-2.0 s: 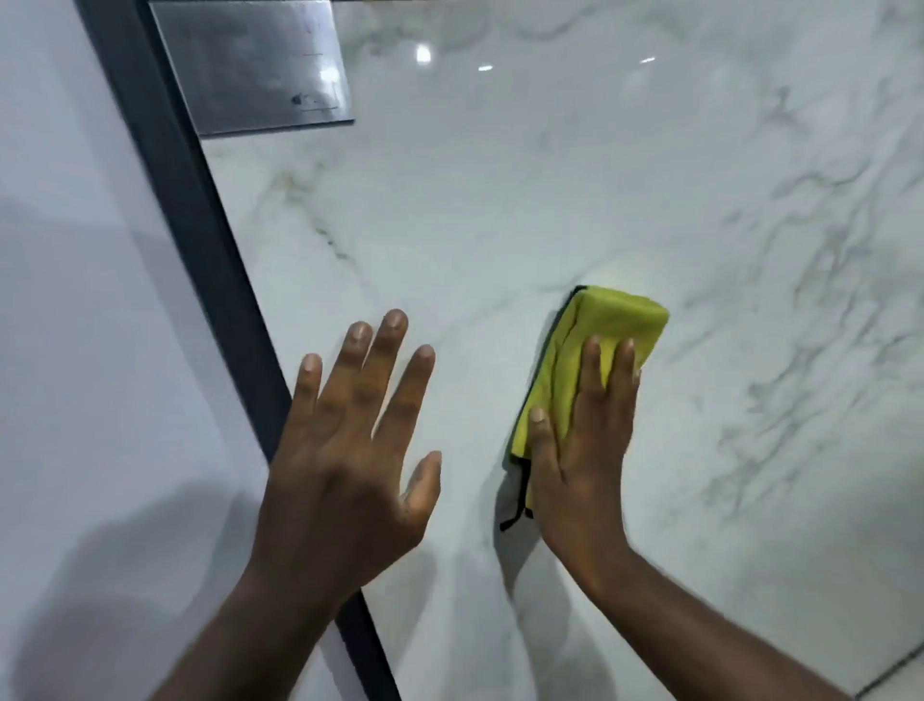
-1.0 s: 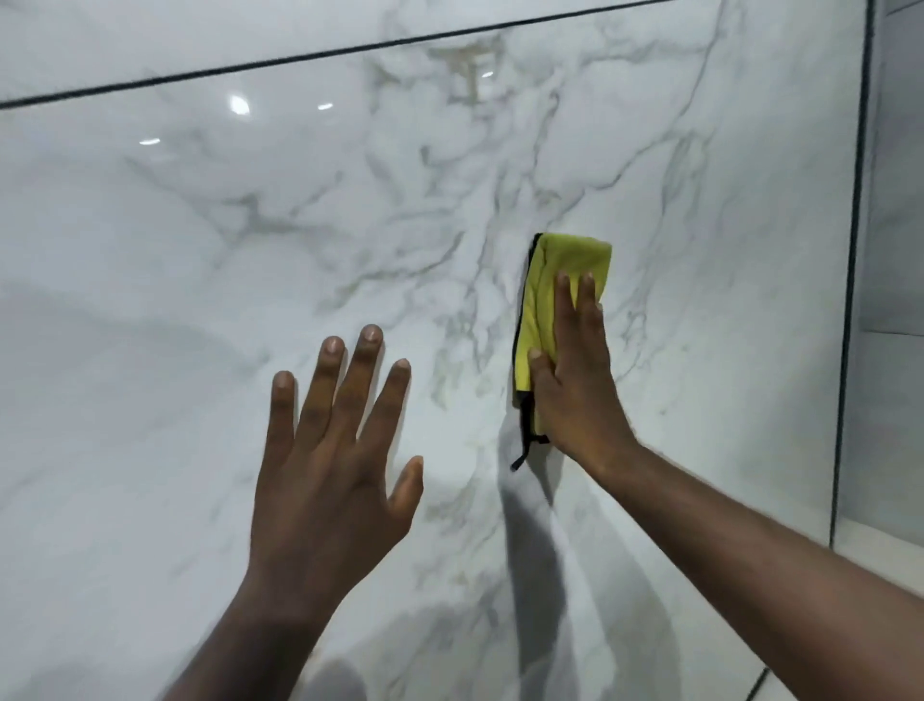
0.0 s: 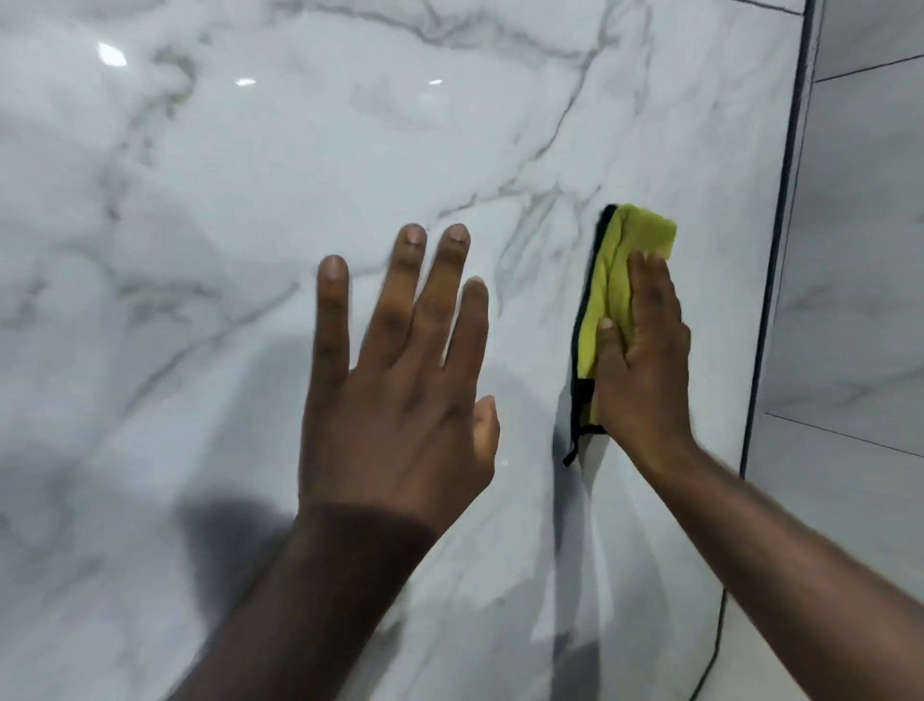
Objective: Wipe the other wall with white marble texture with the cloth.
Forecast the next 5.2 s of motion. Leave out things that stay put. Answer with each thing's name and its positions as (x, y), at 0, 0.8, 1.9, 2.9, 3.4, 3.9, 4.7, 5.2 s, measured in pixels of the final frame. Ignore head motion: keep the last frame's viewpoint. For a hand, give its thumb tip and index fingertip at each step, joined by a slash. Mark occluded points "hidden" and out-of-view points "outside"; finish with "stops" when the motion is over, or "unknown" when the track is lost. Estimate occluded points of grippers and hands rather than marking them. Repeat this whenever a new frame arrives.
yellow cloth with black trim: (614, 296) (736, 224) (767, 141) (755, 281) (753, 263) (752, 361) (741, 422) (727, 456)
left hand: (475, 378)/(467, 270) (664, 272)/(671, 205) (690, 284)/(704, 212) (686, 288)/(693, 220) (709, 288)/(705, 232) (706, 314)/(713, 255) (701, 341)/(720, 289) (704, 340)/(717, 290)
right hand: (608, 327)/(632, 256) (736, 232)/(751, 179) (761, 176)/(775, 126) (740, 284)/(772, 256) (745, 291)/(771, 258) (748, 353)/(766, 345) (740, 419)/(755, 416) (737, 436)/(734, 452)

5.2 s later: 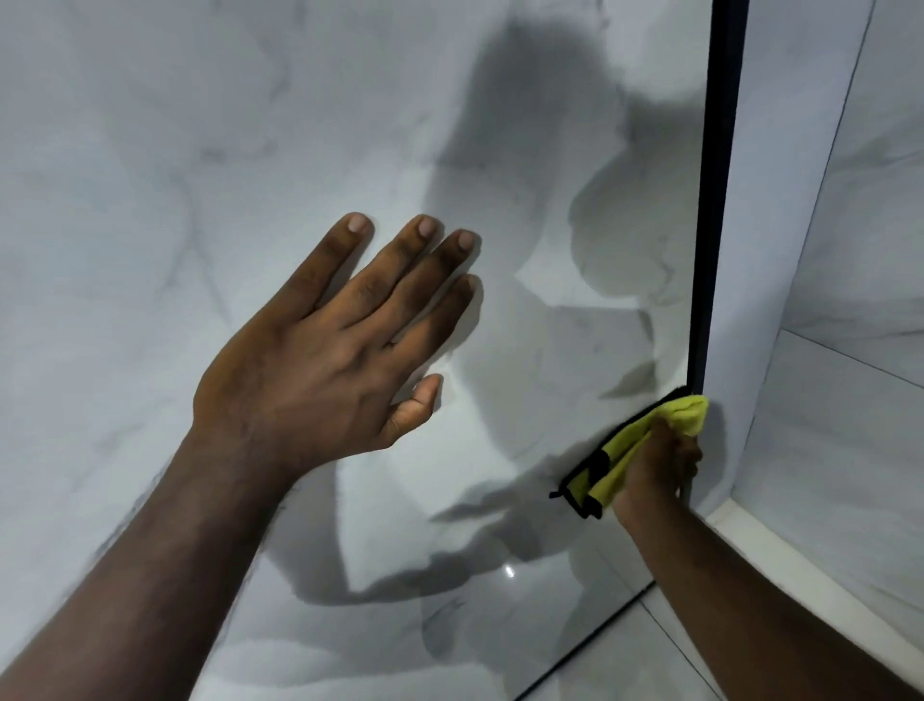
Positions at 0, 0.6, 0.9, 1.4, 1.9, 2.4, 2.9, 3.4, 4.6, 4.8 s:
yellow cloth with black trim: (632, 441) (600, 342) (594, 266) (528, 209) (382, 240) (504, 370) (574, 437) (556, 508) (273, 335) (111, 296)
left hand: (432, 353)/(448, 249) (429, 350)/(445, 253) (419, 341)/(432, 262) (212, 384)/(201, 280) (209, 410)/(163, 297) (293, 433)/(278, 334) (375, 462)/(385, 381) (381, 465)/(387, 386) outside outside
right hand: (651, 417)/(653, 431) (592, 349)/(634, 334) (568, 307)/(636, 255) (462, 213)/(531, 144) (374, 295)/(413, 216) (479, 372)/(549, 324) (546, 472)/(596, 433) (526, 524)/(583, 486) (230, 350)/(263, 262) (174, 382)/(155, 290)

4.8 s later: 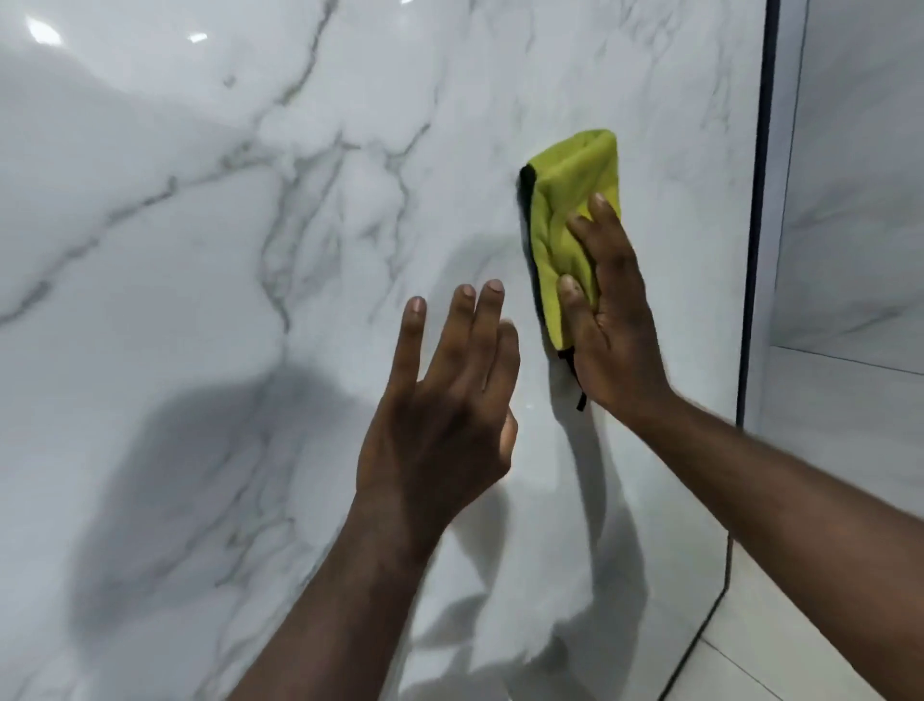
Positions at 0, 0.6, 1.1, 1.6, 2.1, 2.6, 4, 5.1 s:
yellow cloth with black trim: (563, 224) (616, 341) (649, 502) (635, 461) (473, 351) (518, 309) (582, 507) (488, 446)
left hand: (483, 386)/(490, 314) (543, 394)/(533, 340) (573, 449)/(583, 406) (575, 453)/(571, 416) (355, 492)/(350, 393) (326, 507)/(325, 422) (481, 498)/(483, 448) (256, 667)/(268, 570)
right hand: (591, 270)/(603, 214) (622, 377)/(646, 345) (652, 490)/(665, 484) (641, 440)/(653, 449) (472, 390)/(487, 342) (523, 358)/(545, 319) (583, 529)/(606, 496) (492, 485)/(515, 423)

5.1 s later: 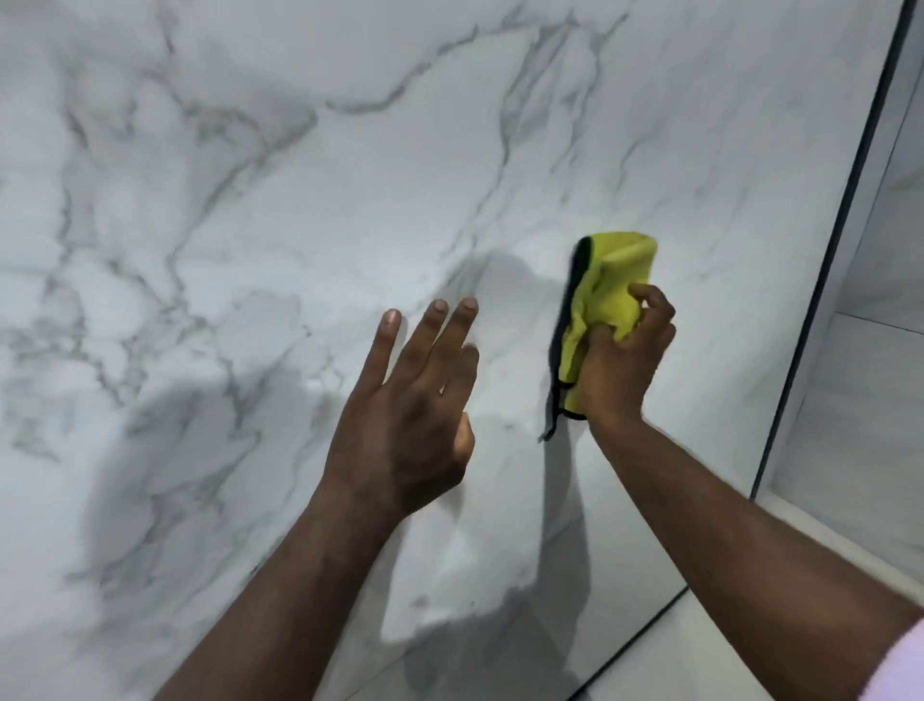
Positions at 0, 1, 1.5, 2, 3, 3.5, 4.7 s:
yellow cloth with black trim: (602, 304) (610, 494) (576, 397) (500, 307) (567, 486) (558, 500) (482, 513)
left hand: (442, 404)/(457, 341) (522, 411)/(548, 362) (462, 422)/(476, 362) (361, 406)/(382, 333) (457, 466)/(484, 409) (448, 477)/(454, 413) (303, 543)/(316, 482)
right hand: (602, 332)/(627, 288) (611, 497)/(637, 491) (577, 423)/(615, 380) (507, 356)/(526, 271) (554, 515)/(587, 482) (552, 497)/(579, 480) (477, 557)/(503, 534)

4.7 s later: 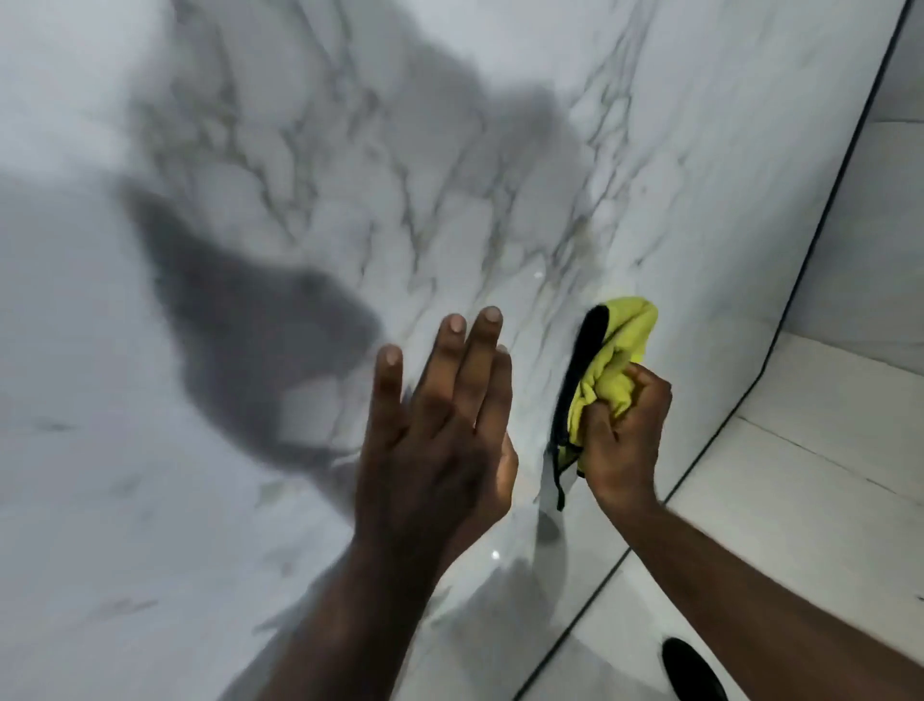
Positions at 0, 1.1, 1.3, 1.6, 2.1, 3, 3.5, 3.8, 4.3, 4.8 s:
yellow cloth with black trim: (606, 369) (346, 418) (396, 401) (434, 418) (496, 499) (386, 541) outside (185, 624) (451, 616) (444, 635)
left hand: (477, 416)/(483, 344) (207, 627)/(191, 542) (105, 688)/(72, 596) (113, 677)/(63, 591) (329, 595)/(330, 535) outside outside outside outside/(201, 674) outside/(200, 672)
right hand: (614, 411)/(633, 384) (402, 486)/(383, 418) (402, 467)/(421, 377) (429, 470)/(434, 390) (502, 534)/(520, 499) (391, 589)/(401, 522) outside (218, 688)/(206, 635) (448, 630)/(469, 600) (442, 642)/(462, 621)

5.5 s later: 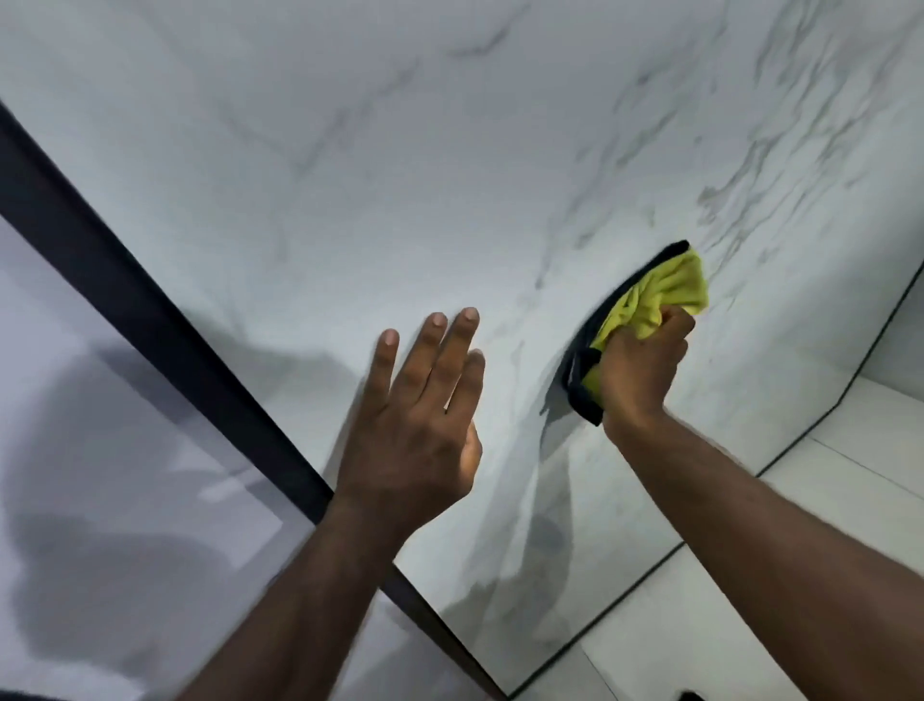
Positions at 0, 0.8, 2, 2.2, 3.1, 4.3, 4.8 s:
yellow cloth with black trim: (638, 311) (613, 440) (467, 296) (466, 299) (552, 456) (396, 383) (369, 403)
left hand: (455, 411)/(468, 344) (495, 440)/(516, 391) (298, 419)/(270, 334) (296, 427)/(260, 348) (389, 490)/(399, 440) (256, 444)/(202, 359) (232, 459)/(205, 379)
right hand: (631, 338)/(648, 311) (611, 456)/(624, 441) (498, 344)/(497, 270) (470, 354)/(488, 284) (553, 491)/(574, 462) (446, 412)/(446, 363) (384, 451)/(393, 396)

